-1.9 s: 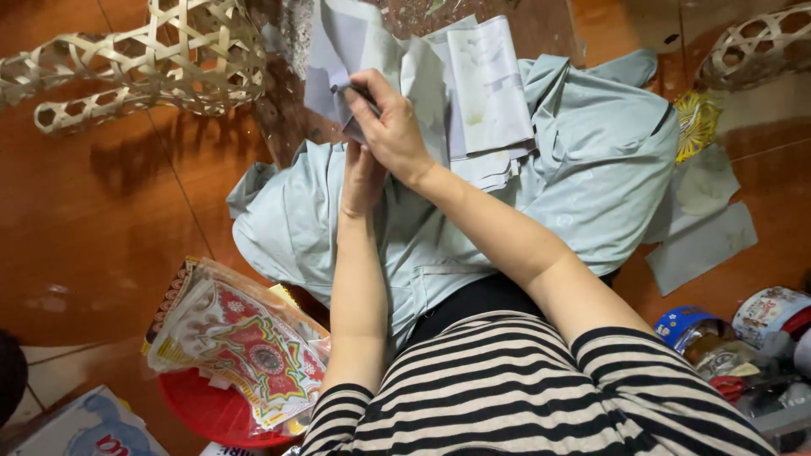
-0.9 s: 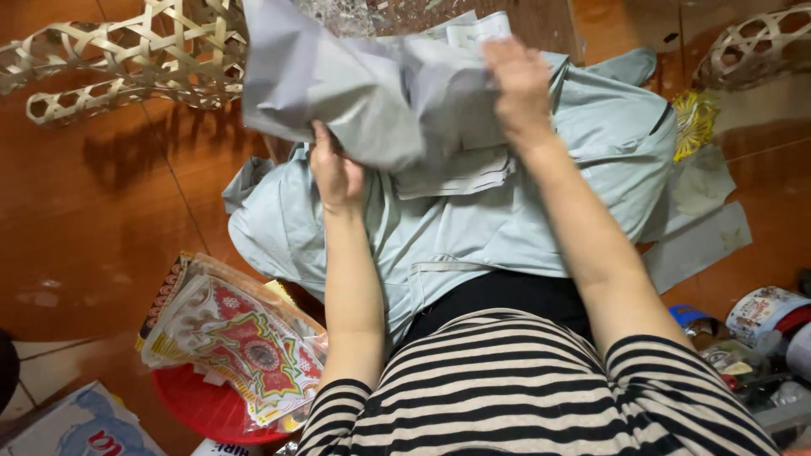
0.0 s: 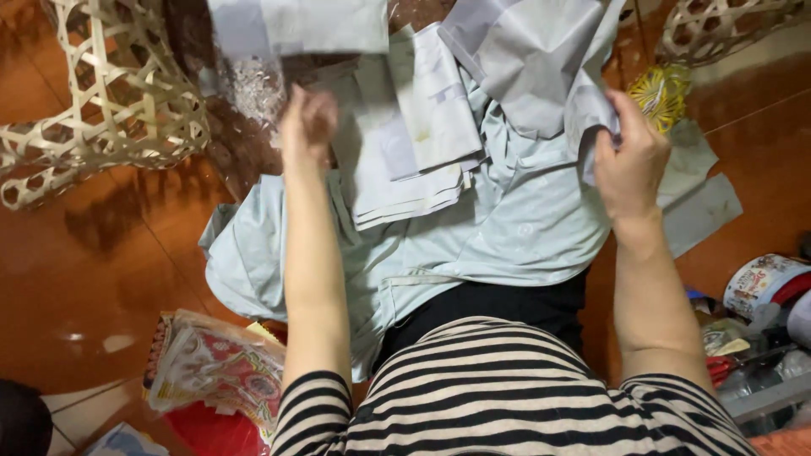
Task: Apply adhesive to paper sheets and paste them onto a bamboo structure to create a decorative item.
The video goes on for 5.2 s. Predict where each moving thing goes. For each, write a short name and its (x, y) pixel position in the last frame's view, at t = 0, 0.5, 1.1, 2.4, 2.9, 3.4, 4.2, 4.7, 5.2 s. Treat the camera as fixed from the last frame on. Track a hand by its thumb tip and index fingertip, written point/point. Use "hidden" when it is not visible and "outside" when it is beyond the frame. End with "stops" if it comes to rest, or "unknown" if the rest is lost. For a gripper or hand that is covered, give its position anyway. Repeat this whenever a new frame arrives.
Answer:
notched gray paper sheet: (589, 108) (625, 168) (684, 199) (666, 189) (666, 189) (680, 195) (456, 43) (359, 90) (343, 111)
gray-lavender paper sheet: (304, 25) outside stops
creased pale gray paper sheet: (526, 61) (554, 84) (363, 49) hidden outside stops
folded gray paper sheet: (433, 99) (433, 99) (433, 99) (779, 104) outside (778, 176) stops
stack of gray paper sheets: (387, 152) (387, 152) (387, 152) (354, 119) (248, 206) (212, 231) (170, 259) stops
left hand: (304, 87)/(317, 87) (520, 128)/(526, 119) (337, 32)/(331, 39) (340, 143)/(330, 115) (222, 248)/(206, 230) unknown
right hand: (610, 127)/(612, 93) (664, 183)/(658, 148) (655, 234)/(676, 196) (806, 187)/outside (795, 242)/(786, 229) (660, 175)/(666, 169) (410, 138)/(402, 128) outside outside

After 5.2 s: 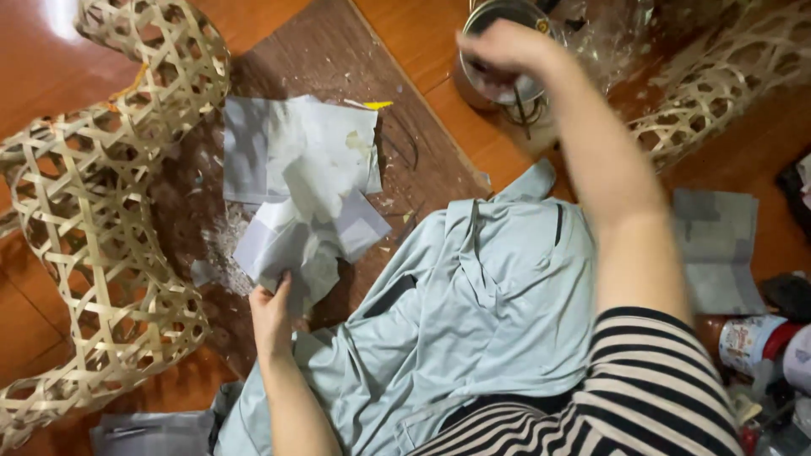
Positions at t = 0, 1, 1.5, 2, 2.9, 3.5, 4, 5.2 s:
notched gray paper sheet: (308, 238) (302, 227) (294, 223) (268, 230) (274, 238) (264, 249) (264, 249) (263, 239)
long glue brush: (520, 104) (552, 106) (444, 187) (323, 279) (339, 225) (381, 280) (282, 230) (219, 350)
left hand: (287, 277)/(293, 276) (269, 258)/(259, 250) (333, 264)/(317, 239) (296, 277)/(288, 242) (288, 279)/(286, 252) (266, 289)/(216, 296) (269, 281)/(228, 285) (241, 269)/(252, 259)
right hand: (466, 39)/(481, 76) (570, 116)/(568, 99) (445, 236)/(433, 215) (387, 266)/(378, 248) (401, 221)/(390, 203) (430, 275)/(422, 260) (358, 220)/(338, 198) (324, 313)/(287, 295)

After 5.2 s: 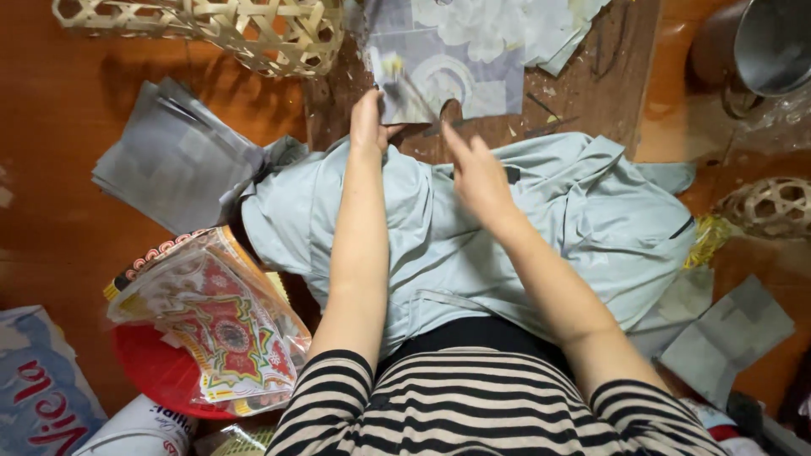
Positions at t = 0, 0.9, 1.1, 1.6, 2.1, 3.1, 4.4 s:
notched gray paper sheet: (444, 63) (448, 67) (449, 62) (445, 60) (447, 59) (454, 74) (522, 105)
long glue brush: (424, 101) (489, 106) (500, 124) (451, 38) (504, 75) (641, 18) (806, 79)
left hand: (381, 90)/(392, 90) (398, 94)/(401, 91) (402, 96)/(400, 91) (402, 96)/(401, 96) (403, 97)/(402, 96) (402, 106)/(402, 106) (399, 43)/(376, 16)
right hand: (459, 159)/(445, 121) (492, 146)/(488, 128) (503, 160)/(493, 145) (452, 86)/(442, 71) (498, 122)/(492, 108) (595, 55)/(597, 40) (571, 104)/(547, 99)

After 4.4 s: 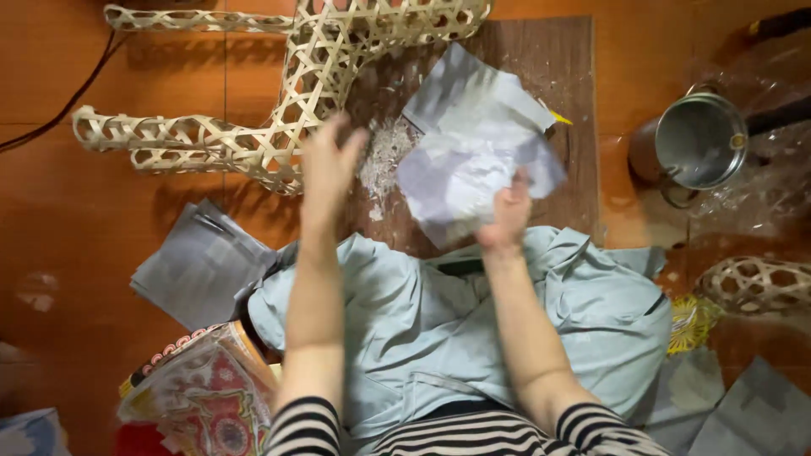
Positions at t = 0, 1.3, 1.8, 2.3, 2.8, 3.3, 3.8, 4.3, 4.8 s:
woven bamboo animal frame: (317, 70) (376, 175) (348, 177) (344, 176) (346, 171) (359, 164) (359, 173) stops
notched gray paper sheet: (475, 180) (472, 184) (443, 193) (434, 183) (435, 177) (444, 177) (432, 185) (431, 184) (441, 178)
left hand: (364, 139)/(343, 119) (383, 222)/(377, 203) (383, 193)/(384, 173) (354, 166)/(354, 173) (344, 175)/(365, 170) (369, 194)/(351, 161) (390, 141)/(391, 136) (396, 135)/(388, 124) (418, 161)/(410, 143)
right hand: (518, 176)/(497, 173) (447, 246)/(452, 187) (425, 258)/(415, 204) (440, 245)/(426, 210) (459, 212)/(444, 197) (460, 211)/(445, 200) (446, 206)/(439, 184) (448, 217)/(455, 139) (453, 214)/(458, 143)

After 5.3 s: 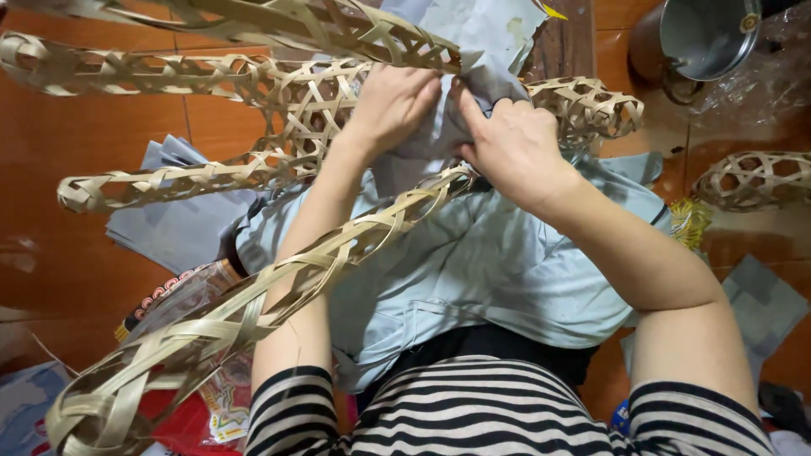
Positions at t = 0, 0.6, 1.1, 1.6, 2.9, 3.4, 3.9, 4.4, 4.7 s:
woven bamboo animal frame: (348, 108) (358, 107) (345, 87) (339, 92) (383, 135) (378, 138) (386, 137) (385, 140) (378, 149)
notched gray paper sheet: (437, 120) (433, 76) (416, 44) (403, 58) (463, 165) (453, 172) (452, 178) (451, 181) (453, 187)
left hand: (435, 83)/(434, 74) (407, 28)/(400, 41) (418, 111)/(422, 68) (455, 118)/(438, 86) (471, 158)/(472, 111) (465, 143)/(463, 118) (468, 157)/(466, 80) (469, 160)/(461, 75) (464, 168)/(479, 120)
right hand: (461, 153)/(461, 88) (471, 65)/(482, 22) (460, 13)/(475, 1) unknown

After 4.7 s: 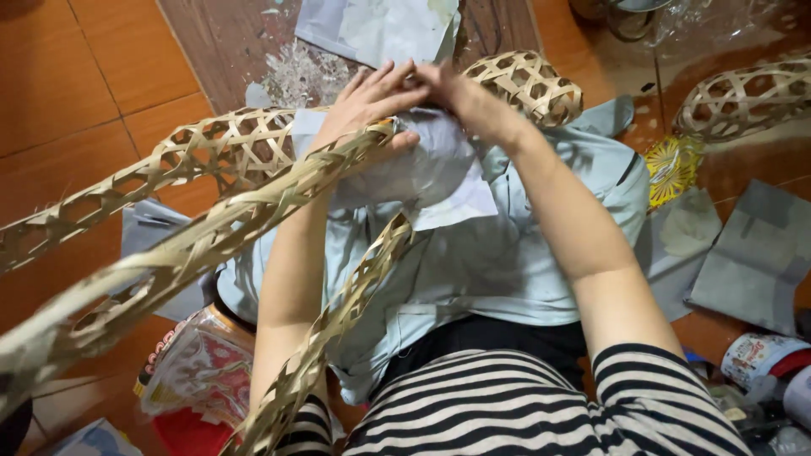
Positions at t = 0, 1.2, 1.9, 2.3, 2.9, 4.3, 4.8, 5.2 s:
woven bamboo animal frame: (323, 142) (279, 127) (265, 137) (252, 127) (240, 23) (200, 3) stops
notched gray paper sheet: (412, 162) (273, 71) (269, 78) (250, 66) (82, 17) hidden hidden hidden
gray-lavender paper sheet: (357, 25) (357, 25) (357, 25) (357, 25) (357, 25) (357, 25) (394, 92) (407, 102)
creased pale gray paper sheet: (393, 25) (393, 25) (393, 25) (393, 25) (393, 25) (393, 25) (413, 86) (401, 85)
left hand: (417, 140)/(419, 84) (140, 1)/outside (160, 25)/outside (114, 11)/outside (89, 81)/(104, 28) (376, 176)/(377, 164) (379, 146)/(371, 130) (364, 147)/(350, 140)
right hand: (438, 69)/(409, 74) (330, 187)/(354, 93) (370, 127)/(357, 99) (362, 132)/(338, 93) (395, 228)/(366, 176) (415, 53)/(446, 43) (396, 174)/(396, 174) (562, 46)/(581, 19)

